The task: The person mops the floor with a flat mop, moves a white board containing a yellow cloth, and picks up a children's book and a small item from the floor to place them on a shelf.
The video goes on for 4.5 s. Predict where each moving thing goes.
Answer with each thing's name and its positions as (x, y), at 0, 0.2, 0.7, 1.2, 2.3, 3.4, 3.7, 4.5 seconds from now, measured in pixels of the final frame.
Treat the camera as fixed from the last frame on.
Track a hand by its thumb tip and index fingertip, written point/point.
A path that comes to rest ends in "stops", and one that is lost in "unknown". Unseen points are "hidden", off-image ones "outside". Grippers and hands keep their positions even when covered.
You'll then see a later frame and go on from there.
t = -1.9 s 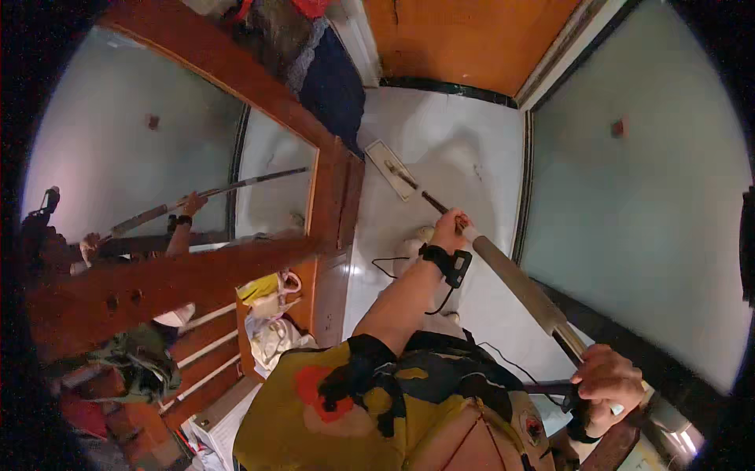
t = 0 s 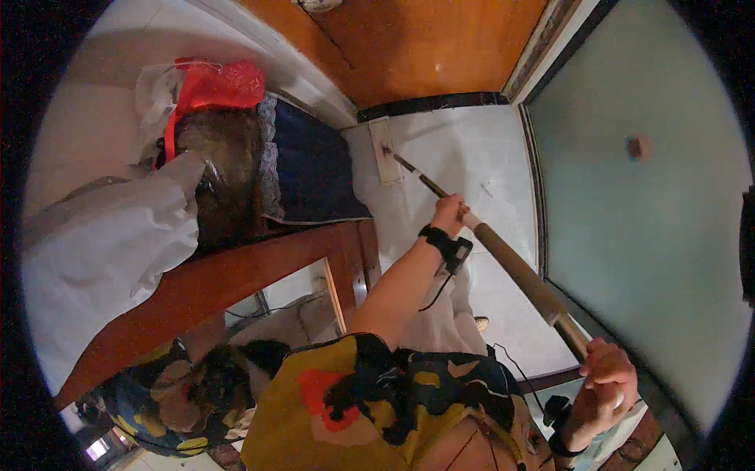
flat mop with long handle: (470, 219) (486, 217) (454, 203) (517, 228) (515, 275) (534, 299) (528, 282) (441, 189)
left hand: (461, 196)/(460, 198) (480, 197)/(479, 199) (450, 187)/(447, 188) (513, 213)/(512, 212) (509, 242)/(507, 247) (528, 251)/(523, 257) (530, 247)/(527, 251) (446, 181)/(445, 186)
right hand: (608, 380)/(597, 381) (629, 396)/(615, 391) (588, 335)/(581, 336) (628, 390)/(618, 386) (609, 448)/(601, 440) outside outside (575, 332)/(558, 329)

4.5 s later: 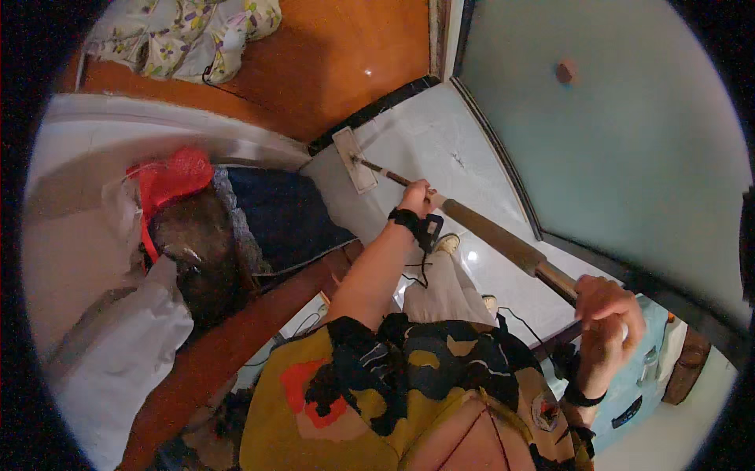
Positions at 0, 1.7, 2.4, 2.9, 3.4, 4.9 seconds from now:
flat mop with long handle: (436, 199) (550, 323) (556, 317) (582, 381) (601, 430) (555, 389)
left hand: (429, 183)/(430, 187) (538, 286)/(541, 291) (533, 273)/(531, 279) (554, 342)/(548, 343) (588, 401)/(583, 403) (527, 346)/(525, 346)
right hand: (614, 313)/(597, 314) outside/(658, 470) (602, 470)/(609, 460) outside unknown

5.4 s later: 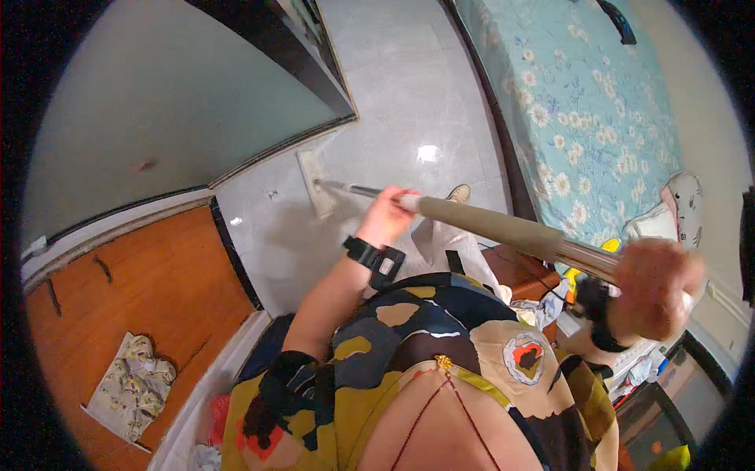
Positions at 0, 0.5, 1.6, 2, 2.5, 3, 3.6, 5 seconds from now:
flat mop with long handle: (408, 203) (563, 179) (377, 202) (433, 197) (573, 140) (538, 16) outside outside
left hand: (399, 186)/(405, 184) (547, 160)/(548, 161) (374, 189)/(380, 189) (421, 187)/(427, 188) (543, 131)/(541, 136) (517, 27)/(520, 35) outside (520, 16)/(522, 21)
right hand: (678, 303)/(666, 302) (719, 370)/(725, 349) (607, 277)/(586, 278) (711, 348)/(687, 316) (716, 308)/(706, 294) (670, 54)/(665, 46) unknown

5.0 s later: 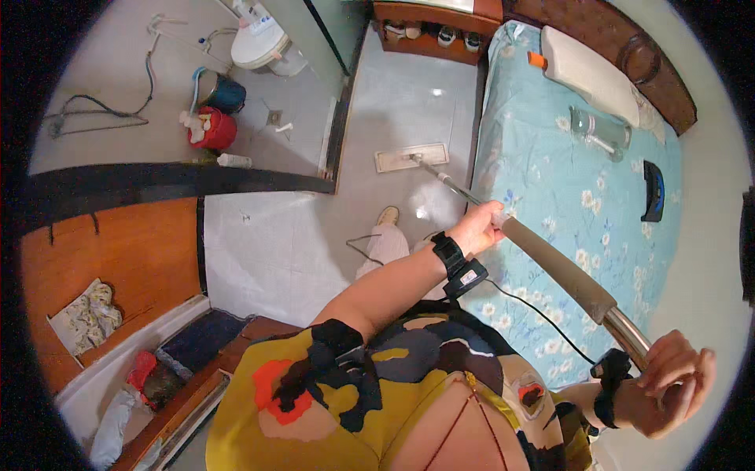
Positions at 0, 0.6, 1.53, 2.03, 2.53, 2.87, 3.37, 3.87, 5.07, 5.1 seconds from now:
flat mop with long handle: (500, 220) (478, 283) (442, 348) (456, 372) (470, 397) (464, 382) (468, 371) (466, 368) (576, 91) (575, 87)
left hand: (501, 202)/(502, 205) (503, 262)/(506, 265) (470, 267)/(474, 268) (473, 295)/(479, 287) (470, 269)/(472, 269) (465, 268)/(469, 268) (464, 270)/(470, 273) (466, 258)/(472, 264) (459, 104)/(462, 108) (453, 97)/(454, 101)
right hand: (691, 386)/(702, 346) (599, 431)/(604, 415) (503, 446)/(508, 439) (506, 447)/(511, 442) (502, 450)/(511, 446) (504, 441)/(515, 440) (496, 433)/(505, 432) (494, 445)/(509, 436) (714, 152)/(699, 157) (706, 136)/(692, 144)

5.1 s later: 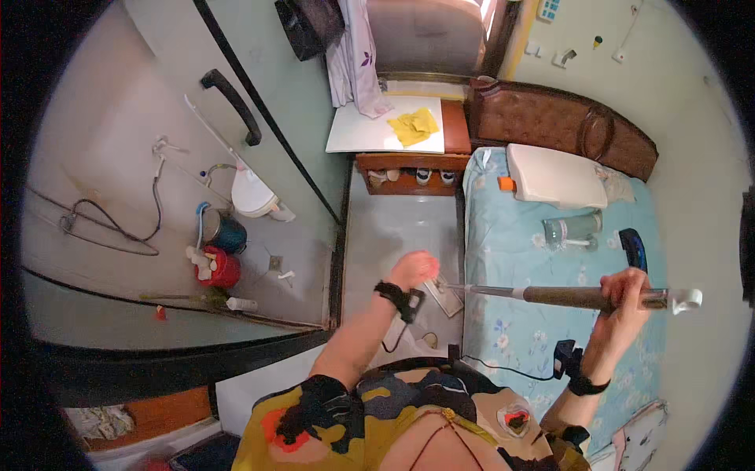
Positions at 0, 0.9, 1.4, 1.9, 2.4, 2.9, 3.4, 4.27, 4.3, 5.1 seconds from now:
flat mop with long handle: (518, 293) (463, 104) (455, 87) (503, 120) (506, 133) (501, 126) stops
white board: (385, 127) (385, 127) (384, 130) (385, 141) (390, 150) (387, 137) (398, 136) (406, 138) stops
yellow cloth: (413, 126) (413, 126) (413, 126) (413, 126) (413, 126) (413, 126) (419, 132) (434, 135) (435, 136) (432, 128)
wooden nightstand with shoe shelf: (413, 165) (413, 165) (413, 165) (413, 165) (413, 165) (413, 165) (413, 165) (413, 165) (413, 165) (424, 109)
left hand: (433, 261)/(435, 263) (306, 162)/(294, 162) (321, 159)/(311, 155) (316, 168)/(307, 163) (317, 180)/(314, 179) (304, 167)/(297, 162) (330, 163)/(323, 163) (351, 146)/(344, 150) (354, 143)/(349, 147) (353, 153)/(343, 168)
right hand: (639, 270)/(628, 279) (523, 102)/(528, 102) (506, 82)/(512, 85) (519, 126)/(523, 130) (503, 161)/(510, 167) (457, 154)/(465, 161) (449, 144)/(459, 142) (466, 154)/(477, 151) (470, 154)/(482, 150) (465, 147)/(474, 166)

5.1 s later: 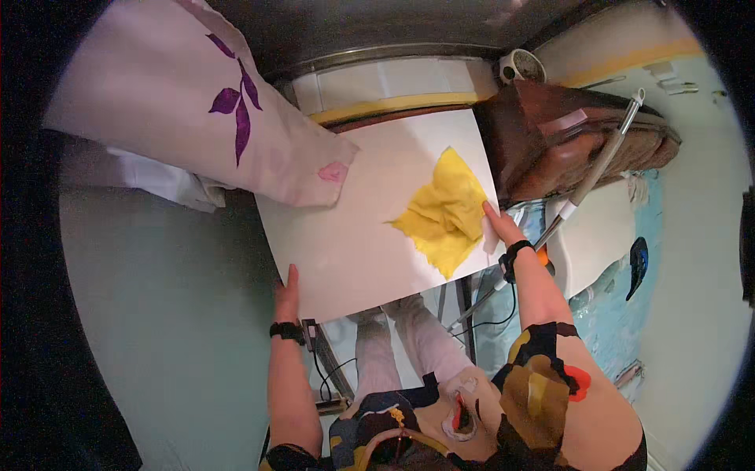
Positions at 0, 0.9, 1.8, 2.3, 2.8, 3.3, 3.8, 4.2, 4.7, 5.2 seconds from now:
flat mop with long handle: (567, 210) (567, 210) (582, 227) (606, 393) (540, 440) (525, 440) (533, 432) hidden hidden hidden
white board: (377, 214) (386, 250) (420, 262) (402, 268) (371, 255) (345, 234) (345, 234) (329, 224) (315, 223) (315, 228)
yellow cloth: (442, 212) (462, 262) (478, 289) (478, 289) (478, 289) (478, 289) (478, 289) (478, 289) (366, 235) (365, 244)
wooden nightstand with shoe shelf: (395, 117) (428, 167) (429, 197) (429, 197) (429, 197) (429, 197) (429, 197) (429, 197) (267, 163) (262, 170)
left hand: (294, 266)/(285, 274) (296, 304)/(292, 308) (311, 305)/(311, 306) (297, 299)/(296, 310) (266, 307)/(261, 314) (270, 312)/(251, 308) (278, 307)/(265, 309) (263, 300)/(276, 289) (247, 315)/(254, 305) (249, 302)/(254, 303)
right hand: (485, 200)/(492, 213) (490, 252)/(487, 259) (540, 239)/(541, 242) (585, 368)/(579, 375) (524, 425)/(520, 430) (520, 433)/(515, 433) (504, 407)/(499, 406) (463, 265)/(462, 259) (435, 227)/(438, 226) (436, 222)/(436, 223)

